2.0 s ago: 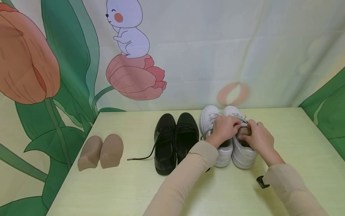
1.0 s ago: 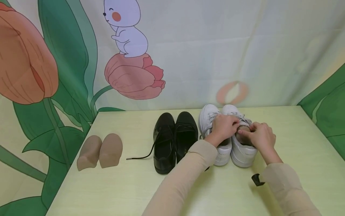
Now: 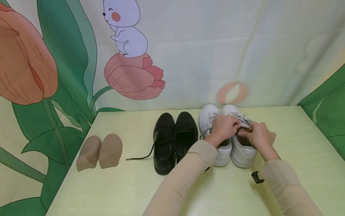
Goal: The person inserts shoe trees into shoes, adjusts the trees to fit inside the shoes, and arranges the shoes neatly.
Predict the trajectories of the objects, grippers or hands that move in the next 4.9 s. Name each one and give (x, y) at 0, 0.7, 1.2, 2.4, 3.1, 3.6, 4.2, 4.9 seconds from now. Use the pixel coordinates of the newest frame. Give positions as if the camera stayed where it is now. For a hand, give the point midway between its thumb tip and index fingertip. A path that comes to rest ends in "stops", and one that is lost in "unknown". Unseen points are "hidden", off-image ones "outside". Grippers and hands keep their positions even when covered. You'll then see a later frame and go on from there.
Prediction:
left hand: (228, 123) (228, 124) (227, 127) (226, 126) (222, 127) (216, 129) (208, 133) (200, 134)
right hand: (233, 131) (233, 126) (233, 128) (236, 124) (236, 125) (237, 127) (237, 128) (234, 126)

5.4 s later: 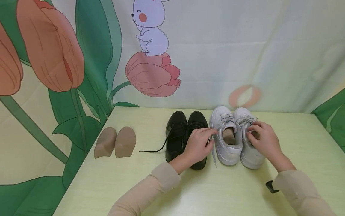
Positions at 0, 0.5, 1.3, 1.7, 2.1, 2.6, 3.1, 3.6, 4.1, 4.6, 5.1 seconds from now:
left hand: (207, 132) (201, 132) (195, 132) (193, 132) (193, 133) (192, 132) (183, 130) (175, 130) (169, 130) (162, 130) (156, 130)
right hand: (236, 129) (227, 130) (220, 129) (218, 130) (218, 130) (218, 131) (218, 131) (218, 129) (218, 125) (215, 124) (210, 126)

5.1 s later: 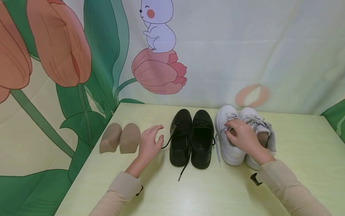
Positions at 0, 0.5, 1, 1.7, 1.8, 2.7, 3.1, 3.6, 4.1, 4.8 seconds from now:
left hand: (160, 128) (154, 128) (147, 127) (139, 129) (138, 129) (133, 130) (132, 131) (130, 132) (131, 134) (131, 136)
right hand: (216, 126) (213, 127) (212, 128) (210, 128) (210, 128) (209, 129) stops

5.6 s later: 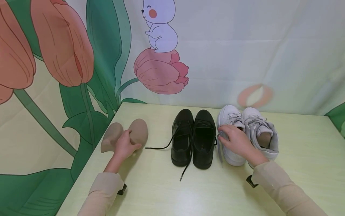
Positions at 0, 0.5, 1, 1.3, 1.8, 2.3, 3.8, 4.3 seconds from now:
brown shoe tree: (137, 133) (140, 132) (143, 130) (145, 130) (151, 129) (159, 133) (175, 140) (180, 142)
left hand: (136, 133) (138, 132) (141, 130) (143, 130) (148, 130) (154, 133) (167, 140) (171, 141)
right hand: (209, 130) (209, 130) (207, 130) (204, 129) (203, 127) (202, 127) (201, 128) (199, 125)

